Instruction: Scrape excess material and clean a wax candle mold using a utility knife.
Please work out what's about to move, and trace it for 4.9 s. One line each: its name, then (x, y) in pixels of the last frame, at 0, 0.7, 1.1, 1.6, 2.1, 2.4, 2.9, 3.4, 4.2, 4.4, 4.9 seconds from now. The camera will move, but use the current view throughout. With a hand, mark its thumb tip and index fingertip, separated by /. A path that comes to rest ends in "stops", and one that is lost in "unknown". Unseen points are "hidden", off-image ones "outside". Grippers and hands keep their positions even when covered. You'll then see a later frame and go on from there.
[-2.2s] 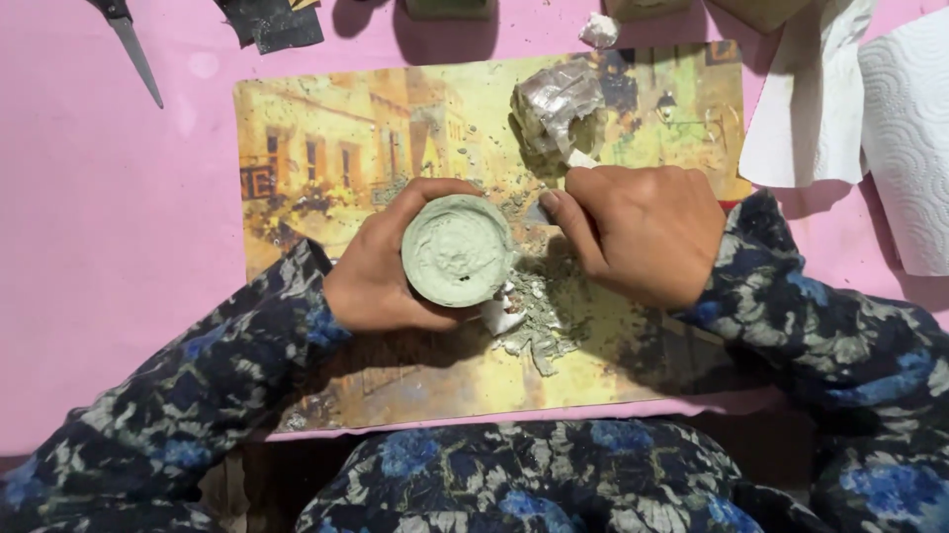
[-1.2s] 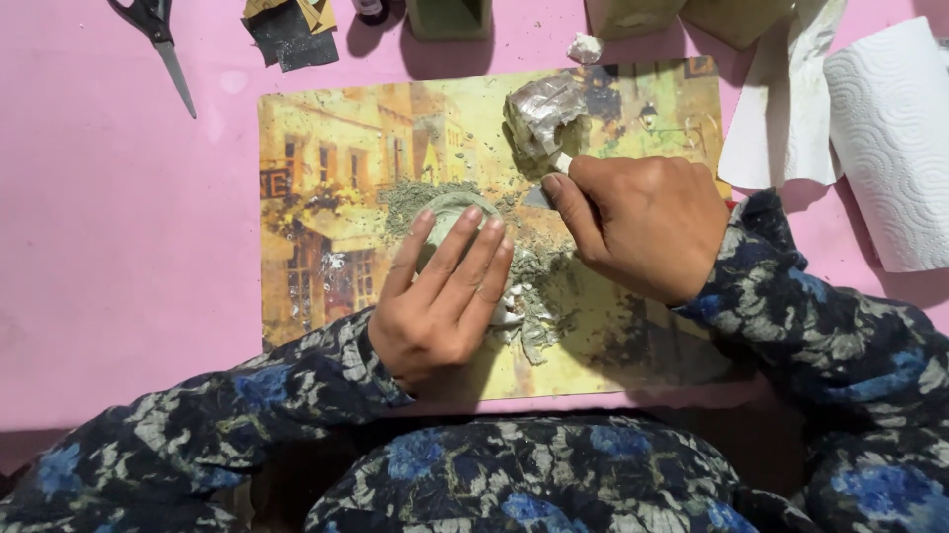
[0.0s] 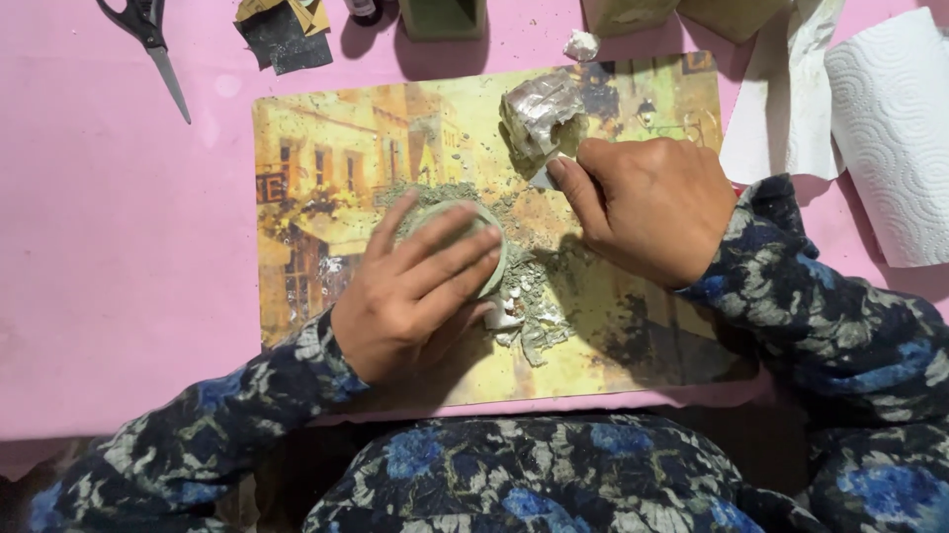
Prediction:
pale green cylindrical candle mold: (454, 250) (454, 250) (454, 250) (454, 250) (442, 253) (450, 264) (451, 280) (444, 285) (433, 282) (423, 286) (422, 274)
red utility knife: (544, 178) (542, 178) (542, 181) (539, 182) (535, 184) (536, 185) (542, 185) (545, 188) (528, 242) (549, 248) (583, 274)
left hand: (487, 313)/(495, 257) (460, 315)/(406, 274) (452, 305)/(429, 248) (468, 304)/(436, 217) (400, 205)/(455, 191) (402, 202)/(462, 206) (411, 231)/(436, 219) (407, 263)/(466, 206) (366, 251)/(452, 191) (346, 254)/(472, 224) (371, 288)/(456, 211)
right hand: (554, 167)/(590, 190) (555, 169)/(594, 190) (555, 170)/(591, 191) (553, 171)/(588, 190) (549, 175)/(588, 196) (549, 176)/(590, 196) (554, 174)/(589, 196) (556, 177)/(590, 195) (543, 233)/(586, 252) (536, 258)/(604, 263) (531, 307)/(590, 266)

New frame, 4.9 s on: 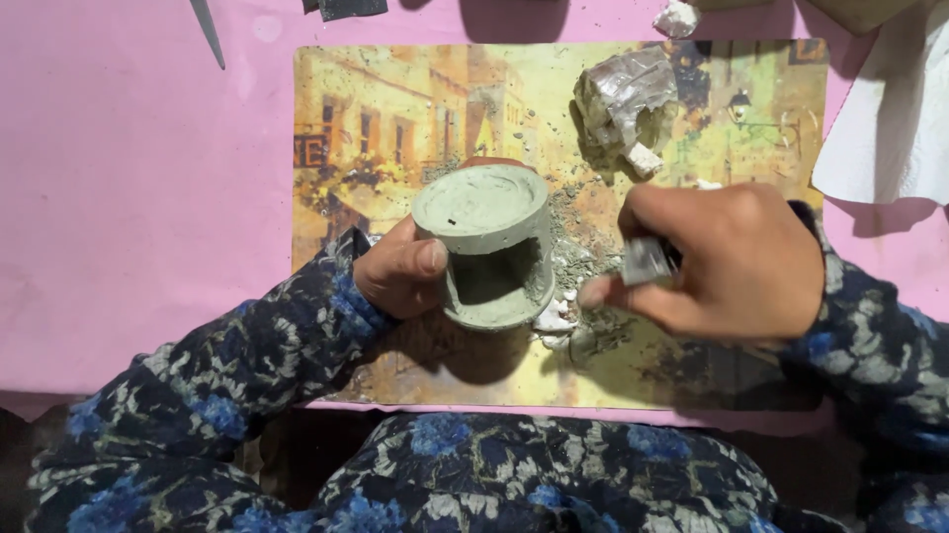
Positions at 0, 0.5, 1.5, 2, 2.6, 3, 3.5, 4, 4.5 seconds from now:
pale green cylindrical candle mold: (486, 246) (509, 248) (478, 247) (498, 250) (527, 251) (535, 227) (567, 226) (579, 217) (582, 224)
red utility knife: (647, 262) (671, 271) (695, 235) (717, 201) stops
left hand: (435, 255)/(516, 185) (467, 258)/(525, 190) (450, 251)/(528, 199) (428, 177)/(534, 215) (498, 252)/(508, 180) (505, 220)/(496, 180) (507, 298)/(537, 238) (526, 246)/(507, 248) (561, 293)/(537, 292)
right hand: (589, 291)/(654, 255) (596, 295)/(553, 271) (589, 287)/(624, 230) (577, 324)/(574, 163) (553, 310)/(562, 210) (557, 289)/(567, 190) (573, 298)/(610, 157) (567, 275)/(608, 161) (570, 278)/(622, 184)

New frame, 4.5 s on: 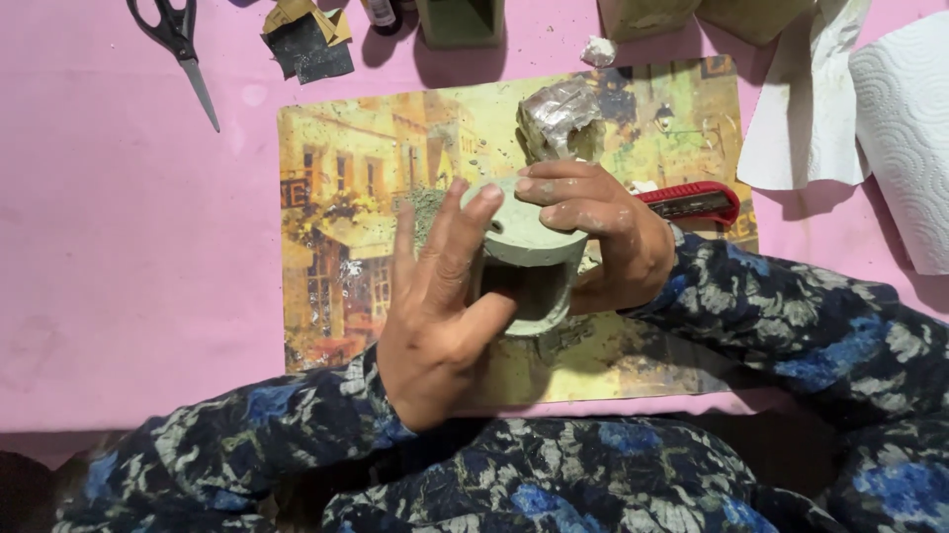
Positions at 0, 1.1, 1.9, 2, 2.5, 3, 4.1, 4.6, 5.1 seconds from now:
pale green cylindrical candle mold: (528, 252) (484, 267) (433, 209) (403, 191) (418, 202) (412, 188) (459, 238) (477, 288) (481, 303)
red utility knife: (660, 206) (660, 206) (660, 206) (660, 206) (660, 206) (660, 206) (660, 206) (660, 206) (636, 240)
pile of green shavings and scraps: (555, 335) (555, 335) (555, 335) (538, 283) (559, 269) (561, 256) stops
white foam chunk: (516, 333) (516, 333) (516, 333) (517, 318) (519, 262) (517, 248) (528, 193) stops
left hand: (516, 317)/(493, 318) (478, 313)/(452, 227) (419, 279)/(388, 191) (432, 240)/(354, 170) (450, 250)/(372, 172) (447, 244)/(365, 152) (476, 302)/(422, 187) (481, 353)/(445, 233) (477, 385)/(462, 242)
right hand: (528, 302)/(555, 214) (533, 300)/(503, 299) (570, 297)/(529, 284) (552, 386)/(500, 355) (527, 408)/(468, 360) (511, 367)/(465, 332) (538, 386)/(489, 327) (621, 284)/(587, 256) (589, 262)/(583, 221)

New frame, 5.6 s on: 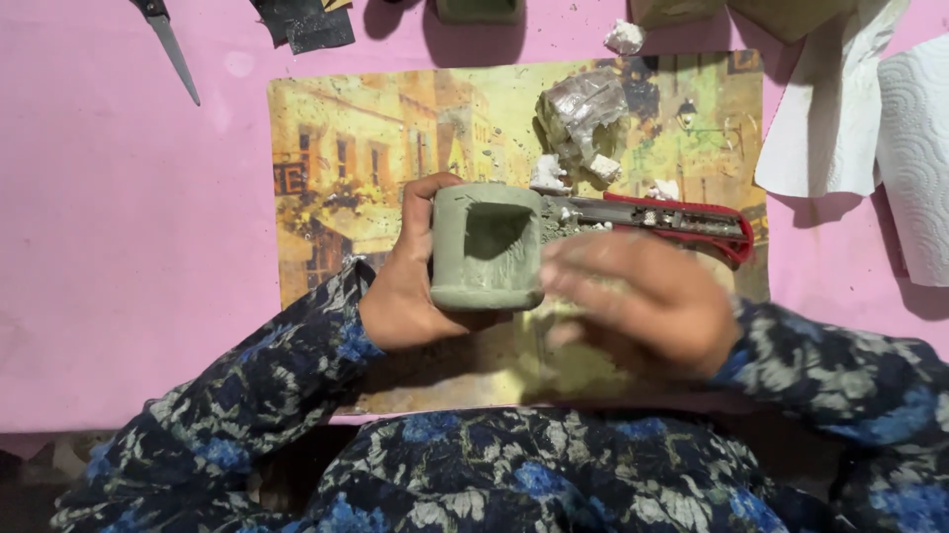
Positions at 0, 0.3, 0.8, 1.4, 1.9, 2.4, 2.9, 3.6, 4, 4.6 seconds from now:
pale green cylindrical candle mold: (486, 247) (474, 228) (474, 197) (552, 205) (498, 214) (491, 229) (491, 233) (486, 207) (478, 203) (483, 221)
red utility knife: (652, 222) (652, 222) (652, 222) (652, 222) (652, 222) (652, 222) (652, 222) (617, 196) (616, 197) (610, 202)
left hand: (505, 322)/(460, 186) (499, 303)/(443, 174) (504, 268)/(438, 139) (499, 269)/(515, 134) (493, 247)/(480, 144) (509, 245)/(459, 143) (514, 254)/(465, 161) (485, 210)/(488, 187) (474, 195)/(482, 173) (487, 224)/(487, 204)
right hand: (556, 334)/(545, 271) (548, 302)/(521, 258) (563, 228)/(558, 179) (542, 240)/(539, 141) (535, 244)/(511, 139) (525, 270)/(469, 231) (531, 306)/(494, 260) (638, 235)/(632, 201) (638, 216)/(633, 187) (618, 229)/(615, 187)

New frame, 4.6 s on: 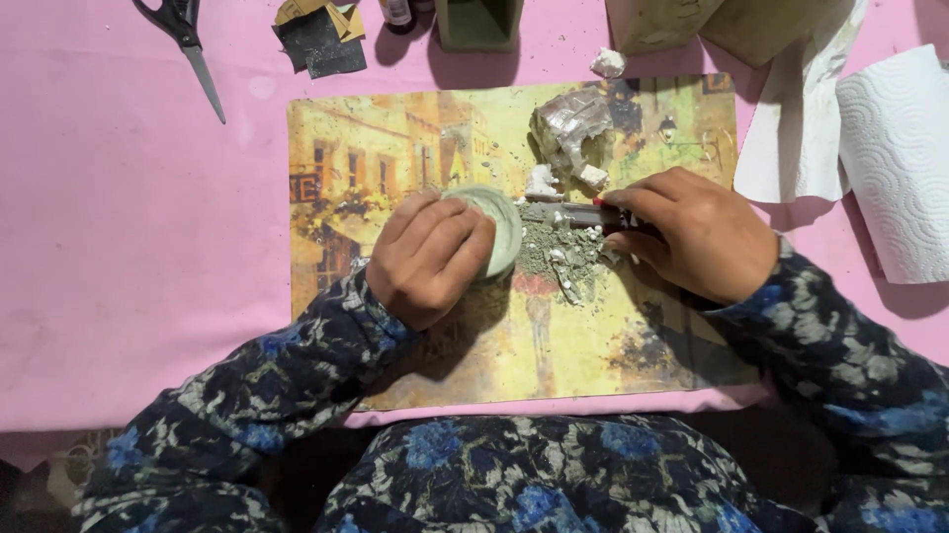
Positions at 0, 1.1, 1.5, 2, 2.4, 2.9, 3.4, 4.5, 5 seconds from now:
pale green cylindrical candle mold: (477, 234) (495, 275) stops
red utility knife: (605, 216) (519, 257) (495, 283) (512, 256) (509, 260) (514, 256) (505, 262) (578, 234) (602, 229)
left hand: (482, 237)/(482, 217) (511, 334)/(517, 230) (518, 333)/(518, 230) (518, 331)/(517, 227) (520, 330)/(518, 226) (521, 331)/(520, 227) (521, 331)/(517, 228) (516, 345)/(518, 222) (505, 346)/(491, 252)
right hand: (614, 242)/(611, 200) (573, 290)/(521, 235) (568, 310)/(509, 266) (591, 297)/(523, 237) (587, 305)/(522, 237) (597, 298)/(529, 235) (576, 311)/(519, 241) (621, 268)/(593, 195) (633, 253)/(615, 207)

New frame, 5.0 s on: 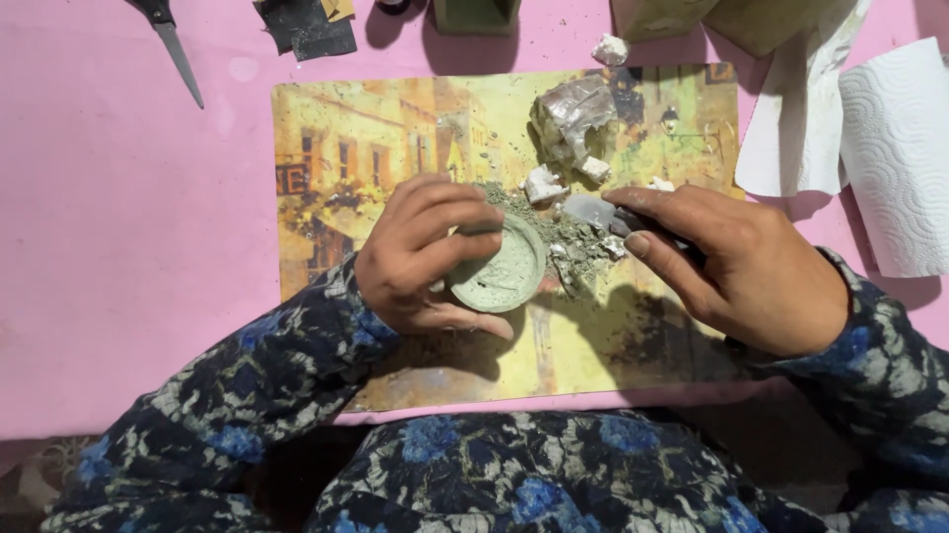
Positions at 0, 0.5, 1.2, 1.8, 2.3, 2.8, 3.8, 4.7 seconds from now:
pale green cylindrical candle mold: (495, 262) (495, 262) (472, 210) (491, 218) (491, 225) (498, 232) stops
red utility knife: (611, 218) (610, 210) (614, 197) (614, 212) (587, 233) (624, 252) (637, 239) (634, 236)
left hand: (506, 340)/(491, 244) (515, 339)/(504, 231) (454, 210)/(452, 185) (507, 289)/(488, 177) (474, 287)/(484, 179) (488, 297)/(500, 193) (505, 282)/(515, 197) (517, 277)/(517, 188)
right hand: (636, 244)/(617, 197) (634, 236)/(615, 186) (632, 221)/(617, 179) (634, 243)/(628, 213) (600, 253)/(619, 246) (533, 232)/(574, 234) (544, 227)/(569, 225) (544, 229)/(579, 224)

